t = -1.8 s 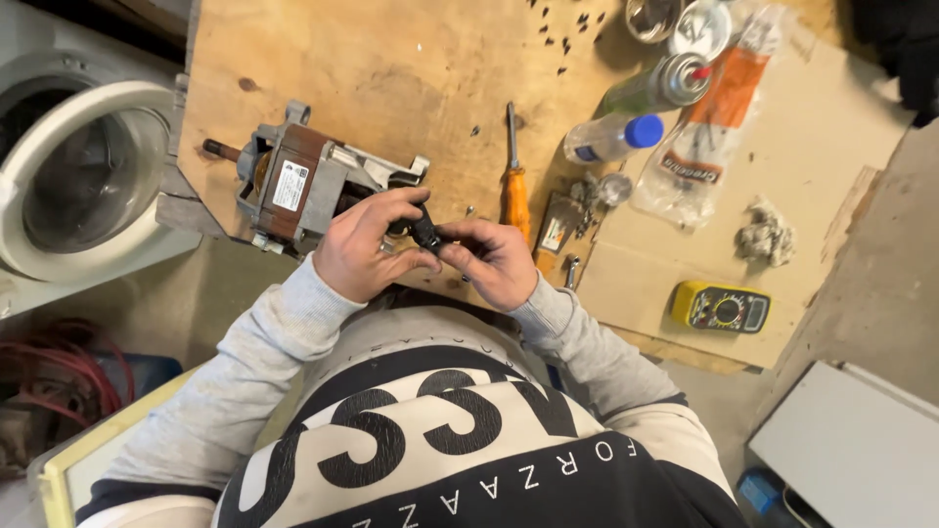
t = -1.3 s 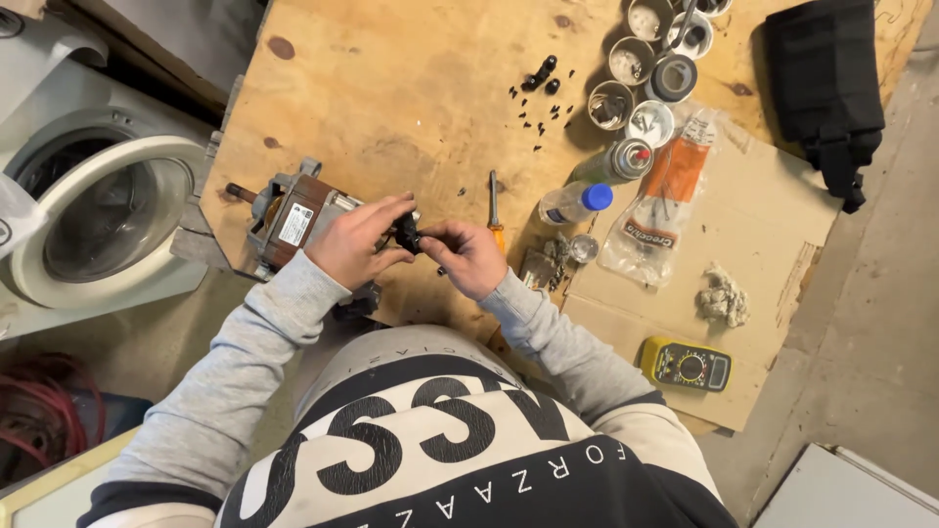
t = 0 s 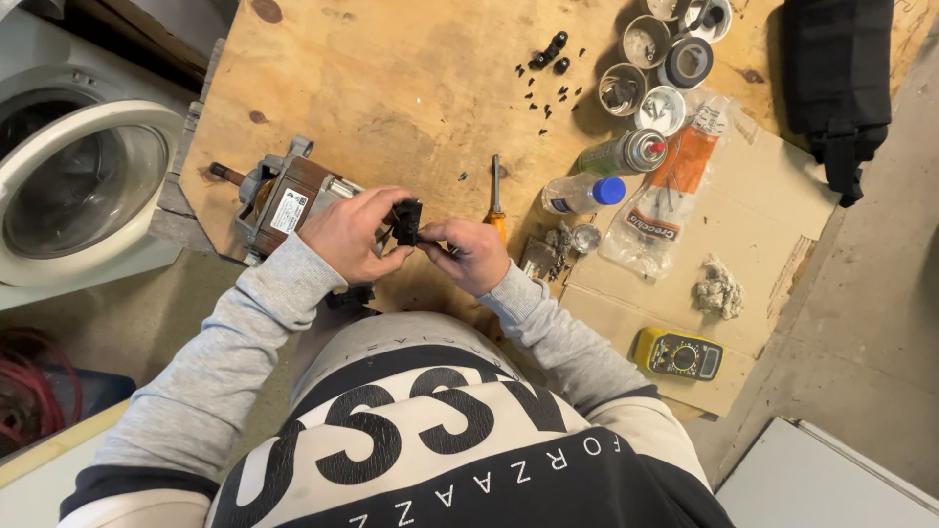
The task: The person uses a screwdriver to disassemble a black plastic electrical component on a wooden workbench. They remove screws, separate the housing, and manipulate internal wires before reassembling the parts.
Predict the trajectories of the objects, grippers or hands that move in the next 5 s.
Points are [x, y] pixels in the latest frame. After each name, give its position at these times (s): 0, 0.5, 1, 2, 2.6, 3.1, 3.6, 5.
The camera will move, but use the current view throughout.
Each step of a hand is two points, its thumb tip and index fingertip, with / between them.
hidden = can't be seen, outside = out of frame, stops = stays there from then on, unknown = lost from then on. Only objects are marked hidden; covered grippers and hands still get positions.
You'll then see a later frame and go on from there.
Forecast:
black plastic brush holder: [405, 221] [405, 222] [404, 223] [407, 216] [386, 207] [386, 207] [384, 202] [402, 223]
small metal socket: [436, 243] [441, 247] [442, 247] [455, 241] [527, 242] [506, 214] [485, 185] [479, 196]
left hand: [406, 251]/[408, 195] [406, 250]/[409, 196] [408, 252]/[410, 200] [409, 247]/[410, 194] [387, 234]/[377, 177] [388, 232]/[380, 178] [388, 230]/[380, 176] [405, 255]/[406, 197]
right hand: [428, 248]/[425, 235] [425, 245]/[421, 231] [428, 248]/[426, 226] [437, 236]/[436, 224] [517, 243]/[521, 229] [482, 217]/[471, 191] [482, 205]/[485, 173] [435, 241]/[437, 209]

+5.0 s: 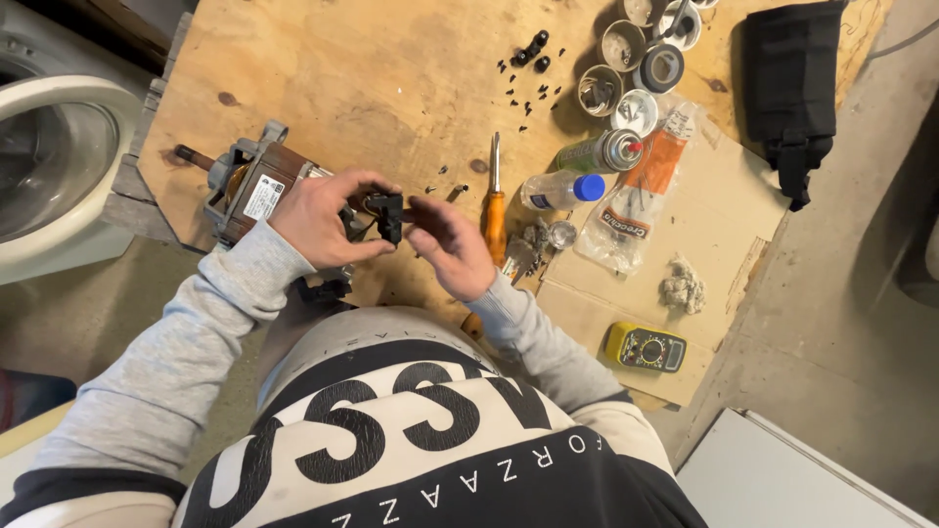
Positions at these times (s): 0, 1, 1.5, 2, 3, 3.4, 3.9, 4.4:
black plastic brush holder: [386, 214] [429, 237] [442, 257] [437, 280] [426, 301] [438, 297] [442, 290] [441, 279]
left hand: [388, 246]/[390, 187] [392, 253]/[394, 240] [418, 279]/[426, 246] [410, 288]/[406, 276] [412, 307]/[398, 307] [424, 313]/[415, 288] [430, 316]/[434, 285] [411, 295]/[421, 274]
right hand: [417, 234]/[419, 201] [440, 246]/[431, 225] [446, 269]/[451, 241] [441, 289]/[447, 265] [431, 300]/[433, 284] [441, 304]/[444, 284] [442, 301]/[455, 277] [442, 287]/[447, 258]

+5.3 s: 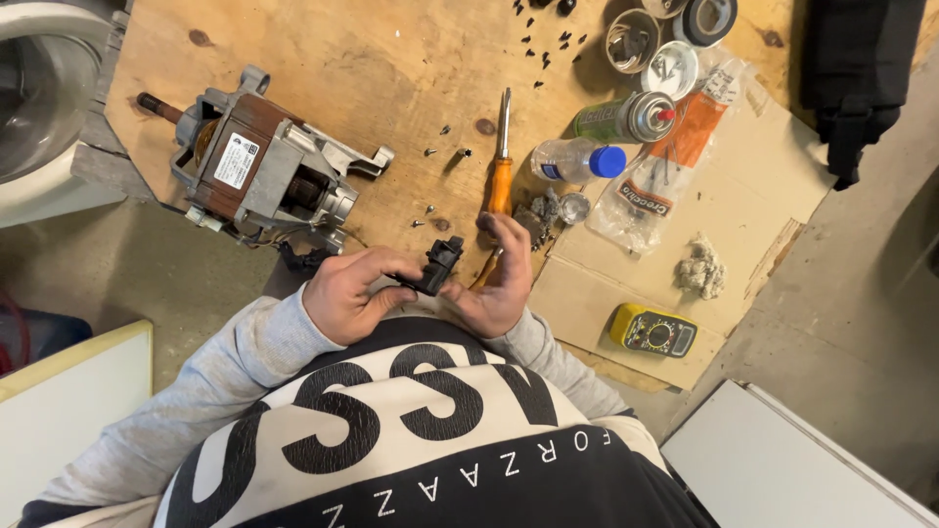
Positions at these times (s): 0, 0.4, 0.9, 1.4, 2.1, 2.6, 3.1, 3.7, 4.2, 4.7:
black plastic brush holder: [437, 265] [433, 274] [417, 275] [404, 279] [394, 269] [393, 270] [405, 264] [404, 266] [398, 270] [390, 272]
orange-handled screwdriver: [502, 161] [502, 161] [502, 161] [503, 148] [563, 255] [565, 336] [545, 311] [520, 338] [507, 340] [501, 344]
left hand: [412, 296]/[416, 268] [410, 303]/[403, 282] [427, 334]/[419, 231] [420, 330]/[400, 224] [417, 313]/[400, 217] [415, 312]/[400, 214] [419, 277]/[419, 214] [416, 272]/[415, 213] [409, 273]/[408, 213] [400, 274]/[392, 217]
right hand: [442, 284]/[493, 219] [429, 303]/[454, 242] [429, 307]/[439, 237] [490, 182]/[493, 139] [512, 253]/[495, 245] [496, 293]/[490, 276] [452, 285]/[479, 277] [441, 283]/[466, 285] [430, 285]/[453, 288] [425, 283]/[450, 293]

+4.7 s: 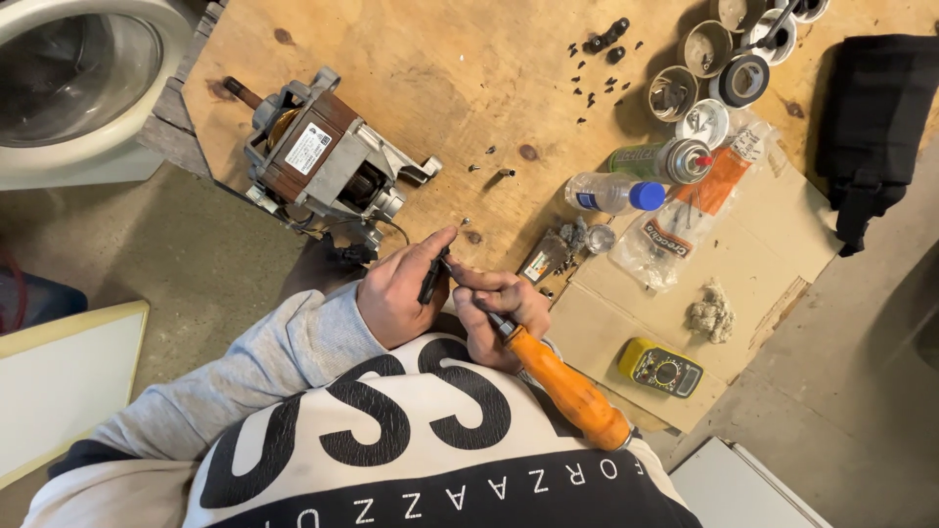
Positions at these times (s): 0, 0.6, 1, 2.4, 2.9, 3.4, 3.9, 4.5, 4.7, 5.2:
black plastic brush holder: [433, 276] [433, 276] [433, 275] [425, 257] [428, 271] [436, 267] [457, 258] [457, 263] [463, 268] [467, 269]
orange-handled screwdriver: [536, 355] [538, 354] [539, 357] [551, 239] [540, 191] [538, 181] stops
left hand: [440, 280]/[445, 225] [442, 281]/[444, 229] [443, 283]/[444, 229] [444, 284]/[433, 212] [440, 308]/[435, 221] [450, 316]/[436, 219] [444, 306]/[442, 219] [439, 276]/[437, 250] [444, 280]/[431, 262] [443, 283]/[433, 271]
right hand: [465, 290]/[487, 303] [466, 290]/[487, 306] [465, 292]/[489, 309] [497, 266]/[507, 265] [510, 234]/[528, 237] [518, 232]/[537, 235] [475, 279]/[460, 244] [489, 256]/[461, 234] [495, 268]/[469, 238] [477, 277]/[476, 239]

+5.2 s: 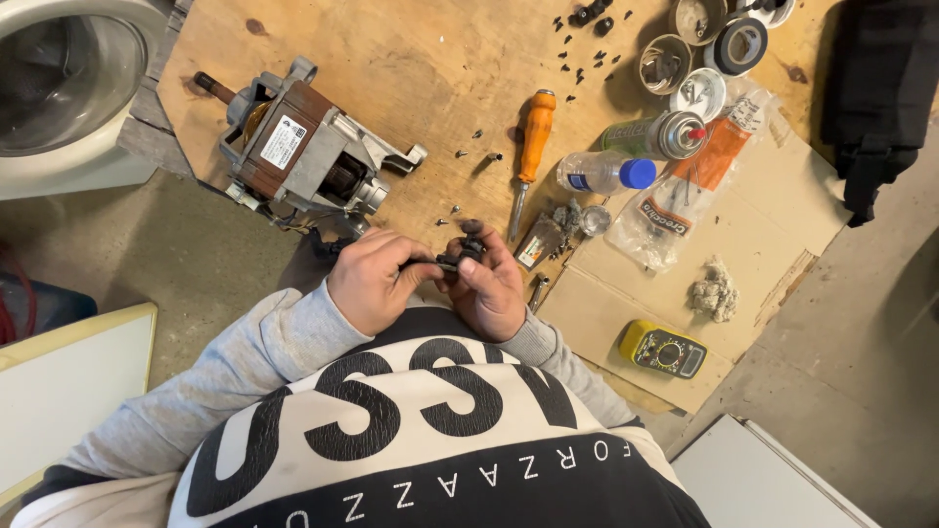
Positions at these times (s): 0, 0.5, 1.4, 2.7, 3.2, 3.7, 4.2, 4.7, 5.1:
black plastic brush holder: [459, 257] [457, 262] [454, 257] [453, 249] [391, 189] [307, 184] [211, 166] [252, 228] [271, 243]
orange-handled screwdriver: [530, 164] [530, 164] [530, 164] [530, 164] [537, 147] [554, 116] [567, 250] [371, 326] [373, 316]
left hand: [434, 272]/[424, 260] [433, 267]/[420, 260] [434, 266]/[425, 259] [433, 275]/[447, 231] [376, 223]/[384, 160] [291, 231]/[278, 150] [236, 220]/[222, 171] [261, 251]/[252, 213] [280, 272]/[291, 234]
right hand: [470, 265]/[468, 225] [462, 270]/[467, 237] [469, 253]/[460, 231] [463, 255]/[465, 202] [516, 148]/[528, 109] [523, 121]/[535, 70] [603, 274]/[561, 260] [408, 360]/[393, 313] [380, 329]/[380, 317]

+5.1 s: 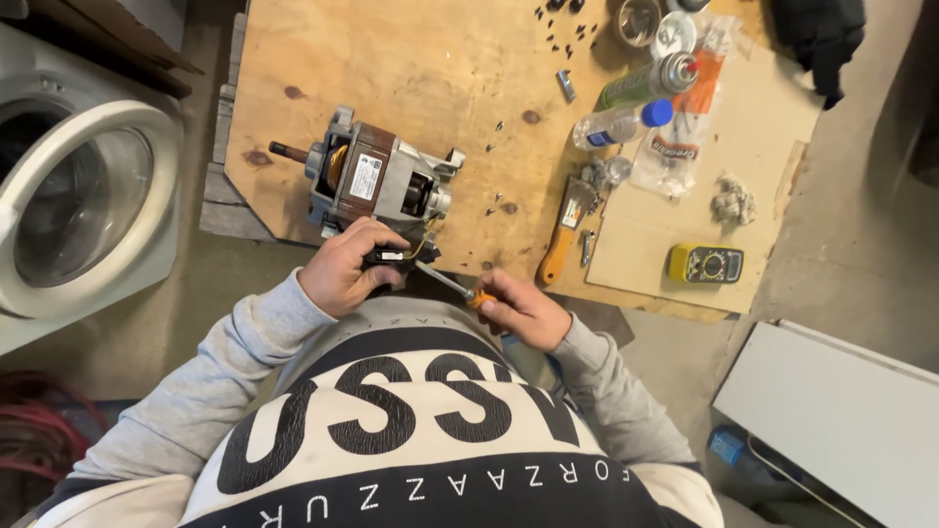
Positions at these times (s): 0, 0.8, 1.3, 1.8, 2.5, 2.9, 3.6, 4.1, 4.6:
black plastic brush holder: [387, 255] [383, 265] [381, 264] [389, 265] [408, 290] [414, 278] [411, 264] [387, 224] [390, 238]
thin yellow motor wire: [421, 243] [421, 243] [421, 243] [421, 243] [421, 243] [437, 243] [425, 236] [421, 201] [412, 225]
left hand: [401, 277]/[401, 242] [411, 287]/[404, 258] [417, 291]/[406, 264] [422, 287]/[409, 263] [437, 305]/[423, 280] [432, 298]/[410, 267] [417, 288]/[404, 253] [406, 261]/[381, 210] [407, 258]/[384, 227]
right hand: [487, 304]/[479, 297] [485, 305]/[479, 288] [497, 302]/[480, 295] [492, 309]/[480, 292] [480, 306]/[468, 289] [429, 273]/[432, 301] [427, 270]/[438, 286] [419, 230]/[406, 192] [411, 245]/[419, 249]

